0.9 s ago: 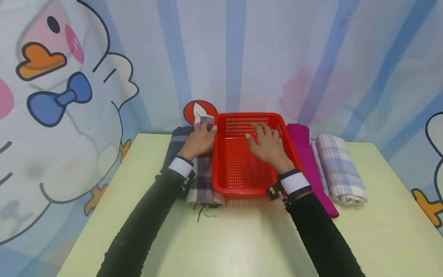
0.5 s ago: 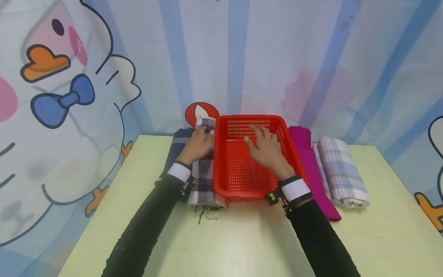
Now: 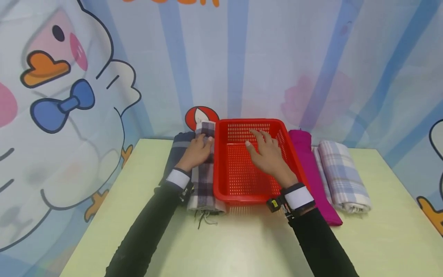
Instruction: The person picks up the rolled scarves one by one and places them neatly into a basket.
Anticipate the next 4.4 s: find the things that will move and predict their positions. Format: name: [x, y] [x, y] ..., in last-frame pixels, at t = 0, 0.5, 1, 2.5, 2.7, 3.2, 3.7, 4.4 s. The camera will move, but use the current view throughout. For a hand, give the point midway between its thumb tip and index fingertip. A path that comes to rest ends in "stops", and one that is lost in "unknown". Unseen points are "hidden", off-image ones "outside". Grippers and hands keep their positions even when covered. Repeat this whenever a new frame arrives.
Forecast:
left hand: [209, 136] [206, 143] [204, 144] [207, 154] [206, 154] [206, 156] [205, 154] [210, 155]

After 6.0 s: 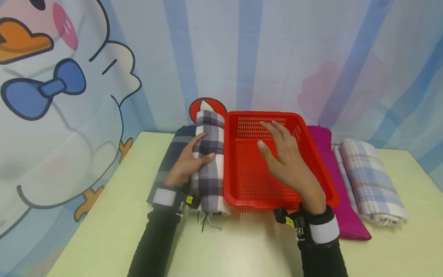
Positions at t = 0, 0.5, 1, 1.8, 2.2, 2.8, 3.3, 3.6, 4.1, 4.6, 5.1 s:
purple and white plaid rolled scarf: [210, 160] [207, 154] [203, 148] [202, 144] [204, 141] [207, 139] [214, 138] [217, 137] [225, 136] [230, 136] [236, 136]
left hand: [211, 143] [205, 139] [200, 134] [197, 129] [198, 127] [201, 124] [207, 122] [209, 121] [217, 119] [223, 119] [228, 118]

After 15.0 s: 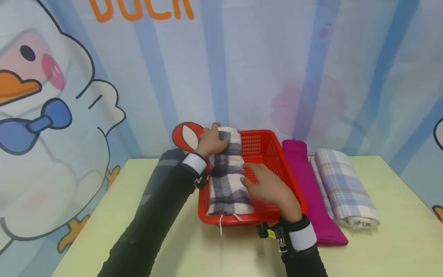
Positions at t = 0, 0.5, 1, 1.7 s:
left hand: [223, 132] [227, 129] [232, 129] [240, 136]
right hand: [241, 170] [244, 164] [246, 161] [261, 159]

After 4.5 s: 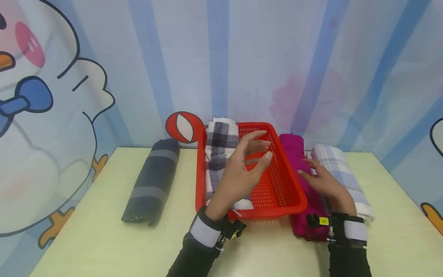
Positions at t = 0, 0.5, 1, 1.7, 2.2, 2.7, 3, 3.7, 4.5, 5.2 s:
magenta rolled scarf: [305, 185] [305, 185] [305, 185] [305, 186] [304, 187] [307, 191] [309, 192] [315, 189] [332, 171] [325, 162]
left hand: [265, 144] [274, 144] [285, 146] [294, 149] [296, 152] [297, 151] [297, 149] [301, 149] [304, 152] [310, 157]
right hand: [293, 164] [294, 167] [295, 172] [295, 173] [294, 171] [292, 164] [294, 160] [306, 156] [328, 144] [327, 137]

